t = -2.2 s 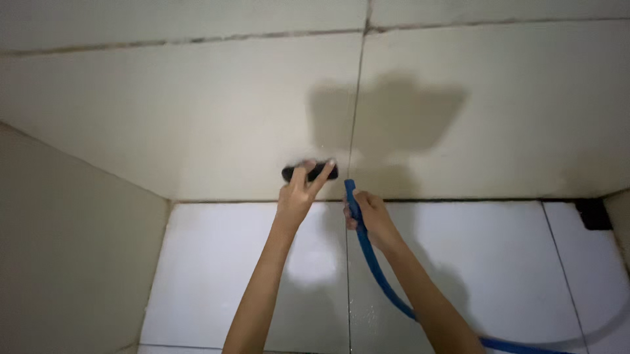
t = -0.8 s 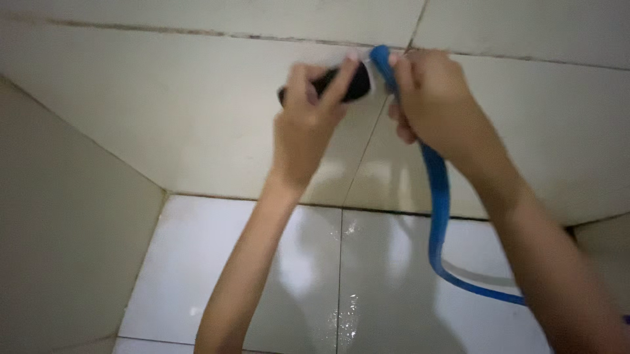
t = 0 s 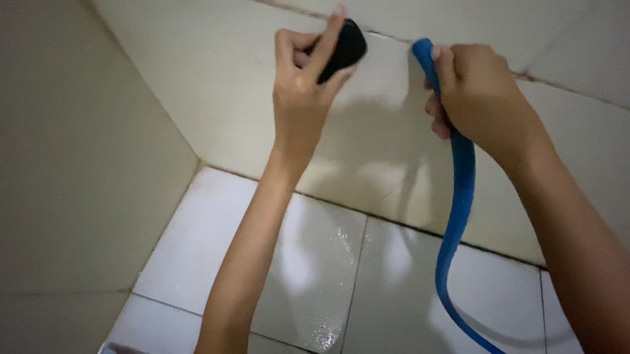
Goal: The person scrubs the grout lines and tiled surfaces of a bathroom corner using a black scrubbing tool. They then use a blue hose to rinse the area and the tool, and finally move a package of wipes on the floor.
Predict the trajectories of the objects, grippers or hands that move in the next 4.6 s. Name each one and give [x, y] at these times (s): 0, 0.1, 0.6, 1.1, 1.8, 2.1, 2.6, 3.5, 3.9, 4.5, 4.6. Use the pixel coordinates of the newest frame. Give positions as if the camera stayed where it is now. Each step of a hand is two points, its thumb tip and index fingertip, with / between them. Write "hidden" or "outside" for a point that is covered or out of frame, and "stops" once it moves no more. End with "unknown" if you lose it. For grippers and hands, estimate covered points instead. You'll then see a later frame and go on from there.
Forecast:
black scrub brush: [337, 47] [317, 37] outside outside [279, 18] [276, 56] [283, 106] [290, 154] [341, 205] [324, 243] [323, 247]
blue hose: [457, 221] [449, 212] [409, 184] [385, 156] [400, 165] [399, 165] [400, 165] [388, 236] [401, 287] [455, 344] [455, 352]
left hand: [354, 71]/[340, 22] [339, 59]/[316, 11] outside [280, 8]/outside [297, 32]/outside [298, 64]/[264, 25] outside [303, 157]/[278, 142] [341, 201]/[331, 191] [333, 240]/[313, 227] [325, 249]/[310, 242]
right hand: [438, 46]/[430, 94] [421, 32]/[417, 79] outside/[356, 44] outside/[332, 5] outside/[341, 21] outside/[345, 24] outside/[346, 8] [336, 147]/[339, 143] [356, 217]/[361, 222] [332, 259]/[340, 255] [324, 260]/[338, 246]

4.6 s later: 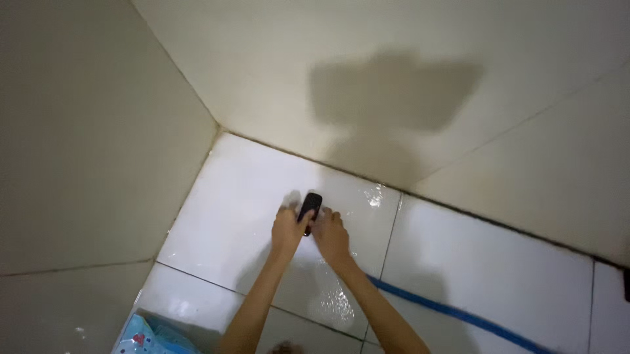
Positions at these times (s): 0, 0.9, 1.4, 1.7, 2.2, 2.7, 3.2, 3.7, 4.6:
black scrub brush: [310, 211] [346, 187] [268, 189] [216, 195] [234, 148] [293, 171] [346, 202] [346, 180] [334, 167]
blue hose: [443, 309] [342, 278] [294, 299] [270, 301] [276, 297] [298, 291] [319, 280] [329, 266] [339, 275]
left hand: [311, 213]/[297, 208] [308, 242]/[305, 245] [248, 271]/[244, 278] [235, 270]/[231, 281] [242, 263]/[239, 272] [268, 240]/[264, 248] [293, 234]/[289, 242] [294, 209]/[286, 197] [304, 189]/[291, 169]
right hand: [311, 224]/[326, 211] [342, 194]/[346, 177] [266, 194]/[274, 198] [221, 210]/[227, 191] [231, 157]/[244, 150] [289, 178]/[302, 169] [340, 199]/[349, 215] [341, 184]/[349, 192] [349, 184]/[333, 170]

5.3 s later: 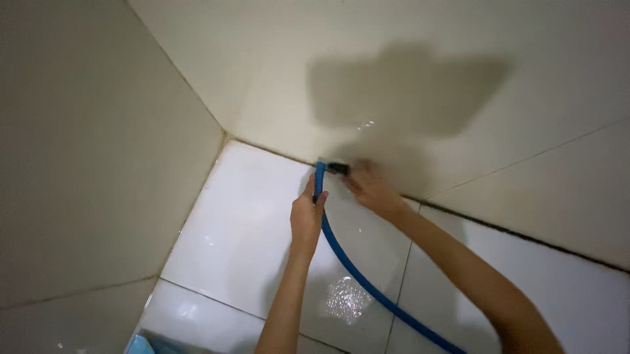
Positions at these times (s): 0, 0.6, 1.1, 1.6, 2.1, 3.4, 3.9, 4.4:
black scrub brush: [340, 169] [356, 179] [363, 183] [295, 166] [270, 158] [447, 190] [503, 218] [520, 232]
blue hose: [361, 280] [372, 292] [382, 301] [321, 274] [310, 271] outside outside outside
left hand: [323, 192]/[311, 172] [326, 199]/[316, 180] [327, 209]/[315, 192] [278, 204]/[265, 189] [264, 196]/[252, 182] [433, 211]/[430, 180] [483, 229]/[489, 198] [499, 232]/[512, 204]
right hand: [348, 183]/[346, 176] [367, 192]/[358, 182] [375, 203]/[372, 195] [316, 186]/[310, 173] [286, 177]/[282, 165] [428, 201]/[450, 198] [479, 216]/[496, 222] [510, 225]/[520, 236]

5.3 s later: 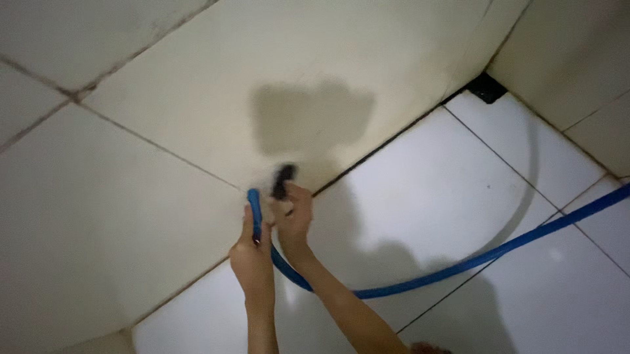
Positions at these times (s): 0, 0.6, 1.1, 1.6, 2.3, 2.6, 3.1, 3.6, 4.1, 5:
black scrub brush: [283, 182] [311, 185] [299, 149] [270, 153] [325, 123] [269, 150] [298, 146] [332, 116] [333, 109] [360, 106]
blue hose: [408, 285] [410, 271] [415, 267] [426, 260] [439, 251] [446, 251] [432, 256] [464, 249] [492, 260] [501, 277]
left hand: [266, 224]/[247, 205] [268, 208]/[251, 188] [269, 198]/[251, 175] [268, 192]/[248, 169] [276, 180]/[254, 156] [262, 187]/[239, 162] [263, 193]/[242, 164] [290, 176]/[270, 146] [335, 141]/[319, 100] [330, 147]/[315, 103]
right hand: [272, 200]/[286, 186] [298, 188]/[315, 181] [284, 171]/[302, 157] [275, 172]/[275, 151] [308, 143]/[339, 118] [274, 169]/[266, 143] [290, 164]/[297, 136] [321, 136]/[341, 103] [335, 127]/[350, 91] [346, 123]/[380, 91]

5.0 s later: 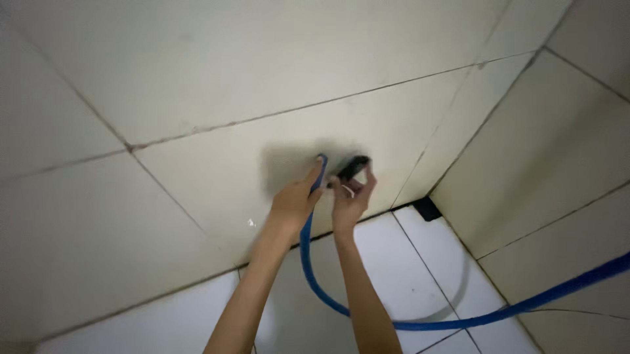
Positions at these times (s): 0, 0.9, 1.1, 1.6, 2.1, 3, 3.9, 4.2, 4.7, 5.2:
black scrub brush: [348, 171] [351, 155] [352, 168] [365, 140] [337, 159] [403, 144] [362, 192] [392, 142] [402, 160] [452, 105]
blue hose: [423, 325] [418, 314] [423, 317] [427, 303] [428, 308] [443, 303] [435, 304] [448, 315] [462, 311] [484, 299]
left hand: [320, 190]/[319, 156] [309, 183]/[306, 151] [309, 181]/[307, 150] [298, 177]/[312, 143] [314, 176]/[312, 146] [295, 174]/[314, 138] [311, 171]/[333, 136] [342, 168]/[358, 130] [364, 152]/[383, 117] [416, 105]/[434, 60]
right hand: [334, 180]/[365, 165] [335, 167]/[370, 145] [338, 173]/[370, 154] [351, 153]/[386, 131] [324, 176]/[356, 150] [387, 148]/[416, 134] [352, 194]/[375, 185] [377, 156]/[413, 141] [391, 164]/[422, 152] [431, 108]/[469, 98]

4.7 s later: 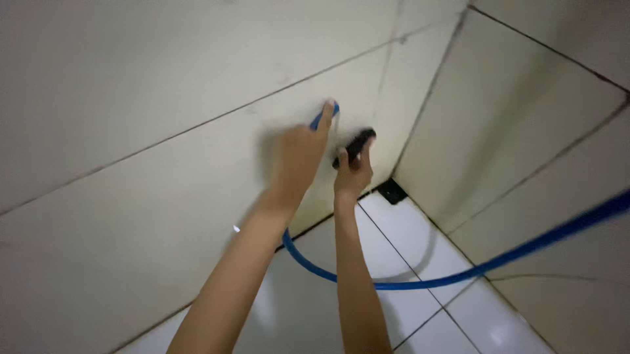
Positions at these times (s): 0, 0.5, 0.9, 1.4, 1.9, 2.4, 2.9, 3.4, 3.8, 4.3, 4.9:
black scrub brush: [354, 148] [394, 89] [383, 105] [390, 123] [402, 65] [379, 105] [396, 147] [392, 135] [357, 188] [361, 164] [358, 160]
blue hose: [418, 285] [438, 271] [441, 256] [435, 259] [434, 269] [436, 278] [452, 292] [438, 273] [422, 291] [422, 310] [423, 312]
left hand: [313, 142]/[325, 104] [358, 90]/[369, 44] [365, 93]/[381, 36] [354, 84]/[383, 44] [383, 72]/[382, 56] [366, 71]/[380, 47] [400, 86]/[421, 60] [371, 138]/[387, 117] [350, 174]/[361, 149] [332, 179]/[346, 156] [333, 173]/[346, 154]
right hand: [344, 152]/[372, 138] [375, 93]/[409, 81] [367, 111]/[393, 96] [385, 118]/[416, 111] [386, 76]/[419, 58] [369, 105]/[396, 92] [386, 146]/[409, 139] [376, 144]/[404, 132] [349, 184]/[370, 177] [347, 174]/[371, 164] [344, 170]/[368, 162]

